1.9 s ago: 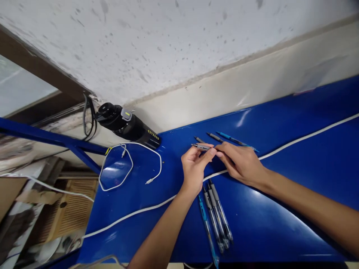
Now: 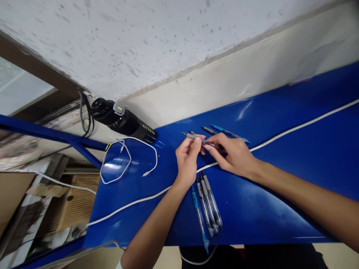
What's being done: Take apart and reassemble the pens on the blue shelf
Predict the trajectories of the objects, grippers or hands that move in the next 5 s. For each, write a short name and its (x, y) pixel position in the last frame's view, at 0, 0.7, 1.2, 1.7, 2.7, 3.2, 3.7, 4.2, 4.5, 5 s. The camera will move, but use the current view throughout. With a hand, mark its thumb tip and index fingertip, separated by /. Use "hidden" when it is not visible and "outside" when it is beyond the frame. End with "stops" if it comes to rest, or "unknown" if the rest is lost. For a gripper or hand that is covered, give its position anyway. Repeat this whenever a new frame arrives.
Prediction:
grey and clear click pen: (203, 141) (203, 141) (205, 137) (205, 137) (241, 136) (239, 138) (241, 133) (217, 138) (213, 163) (234, 186)
left hand: (199, 138)/(204, 138) (196, 137)/(202, 137) (200, 139)/(202, 134) (199, 138)/(202, 134) (199, 139)/(207, 142) (241, 171)/(240, 154) (228, 156)/(228, 149) (192, 135)/(192, 133) (200, 137)/(200, 135) (214, 148)/(220, 145)
right hand: (207, 148)/(208, 145) (207, 149)/(206, 141) (212, 134)/(214, 138) (214, 131)/(220, 138) (246, 109)/(254, 125) (246, 111)/(252, 126) (261, 104)/(256, 127) (237, 121)/(212, 141) (207, 153)/(204, 159) (209, 163)/(223, 166)

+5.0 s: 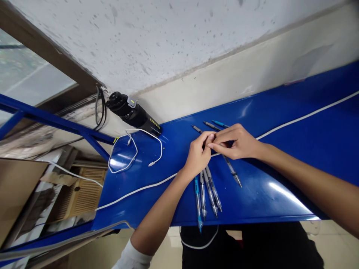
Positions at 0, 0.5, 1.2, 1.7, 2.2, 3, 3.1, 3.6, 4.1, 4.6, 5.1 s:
grey and clear click pen: (232, 170) (238, 183) (226, 194) stops
grey and clear click pen: (200, 132) (200, 132) (201, 139) (202, 133) (208, 129) (204, 131) stops
left hand: (214, 137)/(220, 136) (215, 140)/(222, 136) (199, 134)/(207, 132) (192, 128)/(195, 123) (182, 125)/(189, 124) (195, 127)/(197, 127) (194, 127)/(196, 128) (193, 126)/(192, 130) (193, 125)/(194, 132) (199, 127)/(197, 127) (197, 126)/(194, 133)
right hand: (210, 150)/(223, 154) (220, 163)/(227, 168) (203, 145)/(204, 145) (206, 134)/(206, 134) (212, 129)/(209, 128) (206, 134)/(207, 134) (205, 134)/(207, 135) (205, 135)/(207, 135) (206, 134)/(205, 133) stops

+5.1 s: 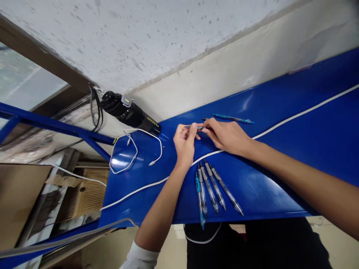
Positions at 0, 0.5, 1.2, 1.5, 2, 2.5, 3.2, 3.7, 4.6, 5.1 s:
grey and clear click pen: (203, 129) (203, 128) (201, 131) (204, 129) (203, 131) (206, 132) (200, 127) (197, 129) (209, 131) (207, 135)
left hand: (196, 123)/(193, 130) (196, 124)/(193, 131) (194, 126)/(191, 134) (199, 129)/(196, 122) (198, 129)/(198, 129) (201, 132)/(202, 134) (183, 128)/(188, 128) (173, 127)/(179, 126) (208, 134)/(205, 128) (211, 137)/(207, 129)
right hand: (205, 131)/(205, 128) (205, 131)/(208, 130) (203, 134)/(206, 132) (206, 131)/(205, 128) (207, 133)/(205, 130) (213, 136)/(209, 134) (220, 133)/(209, 124) (222, 132)/(211, 123) (214, 137)/(211, 129) (209, 144)/(212, 131)

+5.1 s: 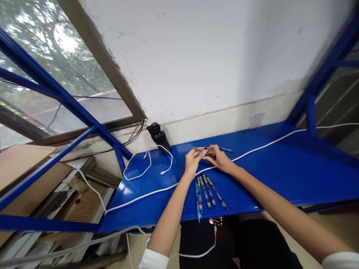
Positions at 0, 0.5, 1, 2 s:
left hand: (206, 151)/(204, 149) (208, 152)/(207, 152) (208, 153)/(208, 151) (199, 148)/(201, 149)

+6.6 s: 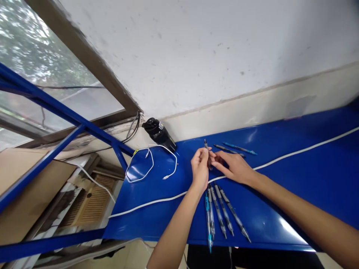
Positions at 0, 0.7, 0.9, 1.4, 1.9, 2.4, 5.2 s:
grey and clear click pen: (208, 154) (211, 152) (211, 153) (234, 149) (247, 153) (247, 152) (256, 207)
left hand: (208, 148)/(211, 149) (209, 150)/(211, 151) (207, 149)/(209, 150) (216, 154)/(220, 153) (210, 151)/(214, 154) (217, 155)/(219, 156) unknown
right hand: (214, 165)/(214, 161) (218, 159)/(212, 155) (217, 157)/(216, 156) (242, 131)/(237, 139) (251, 135)/(255, 146) (253, 134)/(256, 145) (224, 152)/(229, 148)

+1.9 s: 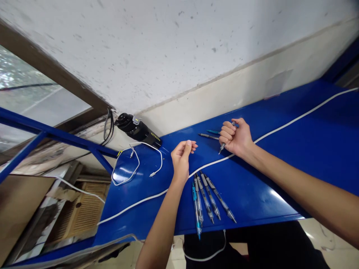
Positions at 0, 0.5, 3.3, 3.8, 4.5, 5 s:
grey and clear click pen: (227, 137) (227, 136) (239, 189) stops
grey and clear click pen: (211, 137) (211, 137) (211, 140) (211, 140) (207, 131) (203, 135)
right hand: (231, 119)/(236, 129) (232, 118)/(236, 128) (208, 140)/(212, 136) (210, 140)/(212, 137) (208, 134)/(208, 134) (206, 139)/(206, 142)

